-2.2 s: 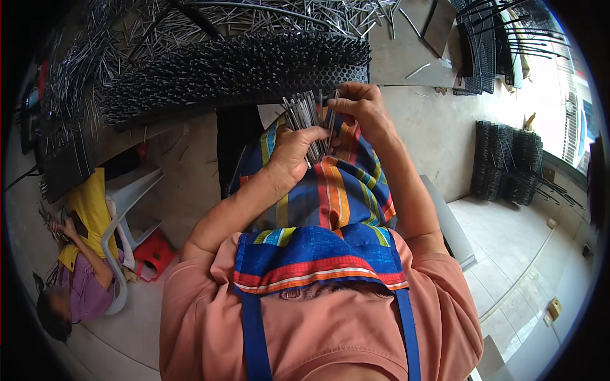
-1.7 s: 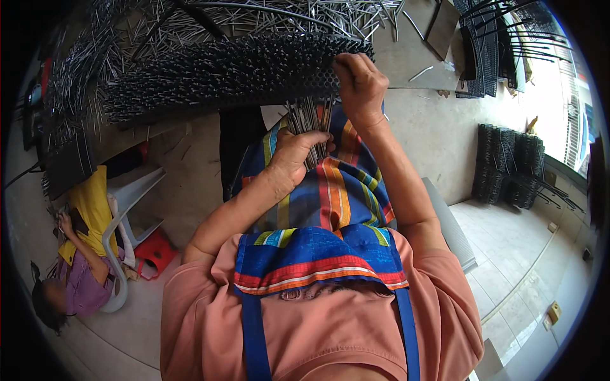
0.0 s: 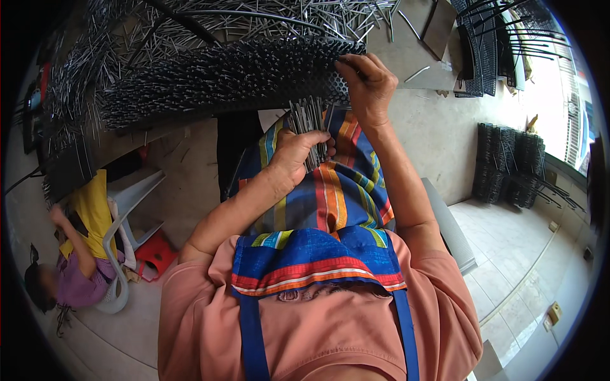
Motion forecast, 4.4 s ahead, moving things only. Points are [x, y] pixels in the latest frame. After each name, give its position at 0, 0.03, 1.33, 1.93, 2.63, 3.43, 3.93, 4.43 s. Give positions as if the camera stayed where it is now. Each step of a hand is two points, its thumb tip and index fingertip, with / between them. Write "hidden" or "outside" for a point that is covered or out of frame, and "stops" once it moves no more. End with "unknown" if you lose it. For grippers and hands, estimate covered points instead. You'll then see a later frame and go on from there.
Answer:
thin metal rod: hidden hidden hidden hidden hidden hidden [380, 76] [365, 70]
right hand: [343, 66]/[345, 60] [343, 66]/[346, 59] [302, 74]/[300, 66] [334, 109]/[333, 109] [370, 67]/[375, 62] [360, 70]/[363, 69] [388, 70]/[389, 68] [366, 69]/[370, 66]

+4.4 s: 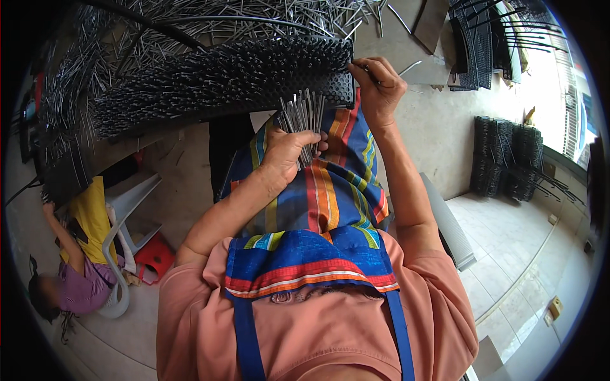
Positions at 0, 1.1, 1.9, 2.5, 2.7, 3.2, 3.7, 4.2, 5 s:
bundle of thin metal rods: [303, 124] [288, 126] [288, 126] [292, 129] [290, 126] [291, 129] [293, 126] [290, 128] [298, 126]
thin metal rod: hidden hidden hidden hidden hidden hidden hidden [333, 92] [338, 69]
left hand: [319, 136]/[317, 123] [307, 134]/[302, 122] [306, 134]/[304, 121] [311, 135]/[311, 122] [310, 132]/[307, 120] [310, 136]/[310, 128] [310, 134]/[310, 124] [308, 131]/[306, 121] [314, 129]/[315, 122]
right hand: [354, 67]/[357, 64] [322, 64]/[325, 61] [310, 66]/[309, 61] [312, 95]/[317, 91] [323, 93]/[326, 95] [336, 66]/[337, 61] [327, 71]/[329, 63] [350, 76]/[350, 77] [340, 70]/[344, 64]

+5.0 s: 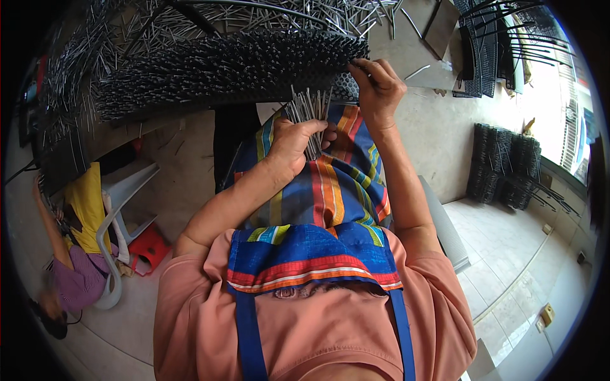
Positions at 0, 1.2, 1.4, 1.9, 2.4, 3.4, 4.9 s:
bundle of thin metal rods: [310, 119] [309, 118] [309, 119] [306, 120] [305, 121] [291, 127] [295, 130]
left hand: [326, 123]/[326, 116] [323, 124]/[323, 116] [323, 126]/[324, 118] [322, 126]/[323, 120] [322, 126]/[322, 118] [306, 131]/[307, 122] [311, 134]/[312, 124]
right hand: [354, 67]/[359, 61] [359, 68]/[363, 63] [359, 70]/[363, 63] [352, 68]/[356, 64] [354, 77]/[358, 70] [339, 66]/[343, 62] [354, 71]/[356, 69]

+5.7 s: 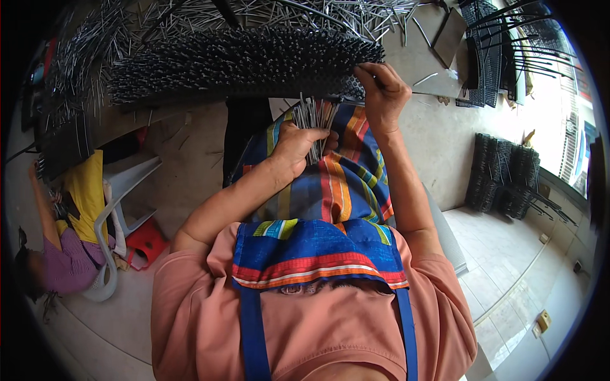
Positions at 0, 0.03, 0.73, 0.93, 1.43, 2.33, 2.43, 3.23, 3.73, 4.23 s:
bundle of thin metal rods: [313, 125] [312, 124] [327, 119] [322, 118] [328, 120] stops
thin metal rod: hidden hidden [347, 122] [377, 89] [372, 73] hidden hidden hidden hidden hidden
thin metal rod: hidden hidden hidden hidden hidden hidden [353, 113] [381, 70] hidden hidden
left hand: [328, 133]/[330, 123] [328, 131]/[329, 122] [344, 124]/[348, 116] [336, 122]/[338, 115] [345, 125]/[344, 119] [351, 126]/[352, 115] [352, 125]/[354, 115] [349, 117]/[348, 116] [344, 125]/[345, 115] [350, 124]/[351, 114]
right hand: [359, 70]/[363, 66] [359, 70]/[362, 65] [348, 103]/[349, 104] [383, 84]/[384, 84] [381, 74]/[383, 71] [361, 100]/[362, 99] [352, 108]/[354, 110] [377, 72]/[380, 68] [365, 74]/[368, 69] [348, 102]/[351, 107]

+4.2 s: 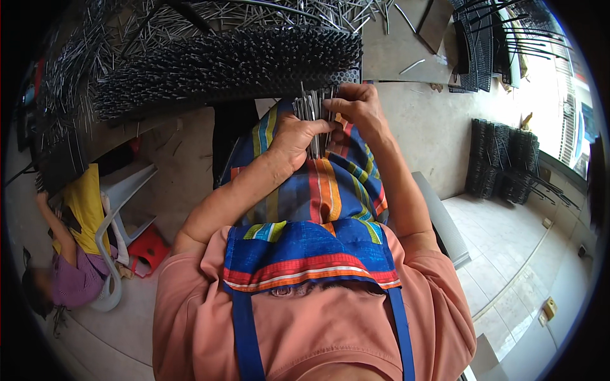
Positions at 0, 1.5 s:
right hand: [329, 98]/[333, 102] [359, 71]/[363, 68]

